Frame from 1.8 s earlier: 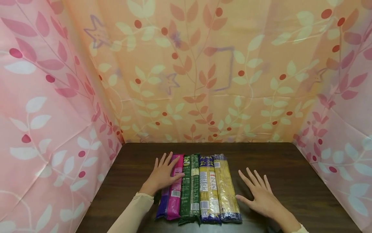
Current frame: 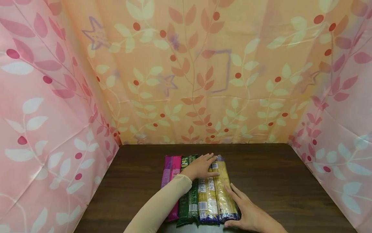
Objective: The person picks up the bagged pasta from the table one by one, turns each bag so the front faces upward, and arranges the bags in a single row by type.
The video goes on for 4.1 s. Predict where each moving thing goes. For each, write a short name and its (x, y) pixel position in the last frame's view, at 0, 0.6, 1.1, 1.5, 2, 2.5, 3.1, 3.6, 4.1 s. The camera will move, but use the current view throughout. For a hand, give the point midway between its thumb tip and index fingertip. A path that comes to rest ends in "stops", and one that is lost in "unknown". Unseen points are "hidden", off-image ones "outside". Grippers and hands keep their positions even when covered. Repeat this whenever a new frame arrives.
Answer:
left hand: (218, 167) (220, 166) (220, 166) (221, 167) (221, 166) (222, 163) (219, 156) (216, 158) (212, 154)

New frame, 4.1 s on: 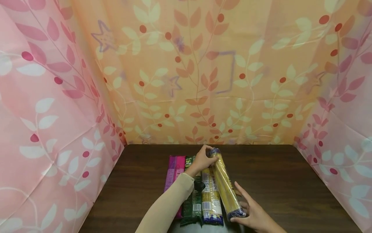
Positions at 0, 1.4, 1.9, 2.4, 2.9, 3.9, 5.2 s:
clear spaghetti bag with navy label: (225, 183) (225, 180) (227, 182) (236, 182) (241, 180) (243, 176) (243, 175)
left hand: (216, 154) (216, 150) (219, 153) (228, 154) (231, 155) (233, 156) (213, 164)
right hand: (233, 201) (231, 199) (234, 200) (241, 201) (246, 197) (249, 191) (230, 197)

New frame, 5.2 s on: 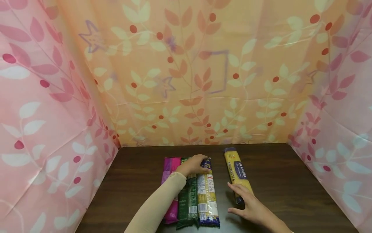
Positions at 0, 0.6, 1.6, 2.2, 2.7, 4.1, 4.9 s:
yellow pasta bag with blue ends: (206, 192) (206, 192) (206, 192) (209, 192) (210, 192) (211, 188) (211, 183)
left hand: (209, 165) (207, 166) (208, 167) (208, 167) (210, 164) (208, 158) (204, 154)
right hand: (226, 198) (216, 205) (212, 211) (212, 211) (214, 209) (217, 202) (217, 203)

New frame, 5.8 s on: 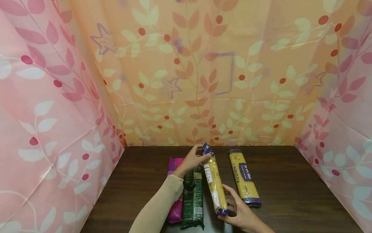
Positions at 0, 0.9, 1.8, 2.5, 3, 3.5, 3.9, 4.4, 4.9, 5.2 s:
right hand: (219, 200) (217, 202) (222, 203) (222, 201) (225, 196) (226, 194) (226, 196) stops

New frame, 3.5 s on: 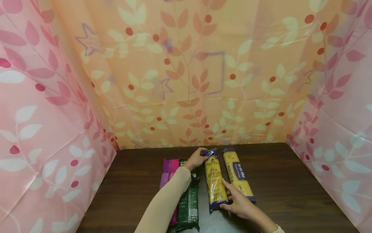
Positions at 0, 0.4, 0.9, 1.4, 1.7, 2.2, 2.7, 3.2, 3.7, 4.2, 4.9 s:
left hand: (207, 154) (206, 155) (206, 154) (206, 154) (205, 154) (200, 154) (191, 162) (189, 165) (190, 165) (190, 166) (195, 159)
right hand: (221, 194) (221, 196) (221, 197) (221, 197) (221, 197) (214, 196) (196, 208) (193, 213) (192, 215) (191, 212) (194, 208)

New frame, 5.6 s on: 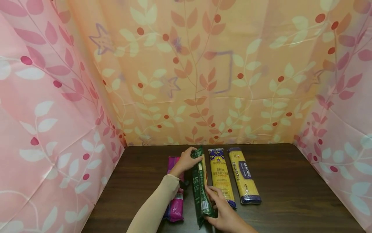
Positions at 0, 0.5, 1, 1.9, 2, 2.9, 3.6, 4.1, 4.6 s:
green pasta bag with red label: (201, 185) (201, 180) (201, 179) (203, 179) (203, 179) (203, 181) (201, 180) (200, 179) (199, 176)
right hand: (202, 201) (207, 199) (206, 201) (209, 196) (209, 196) (207, 199) (202, 197) (200, 197) (200, 193)

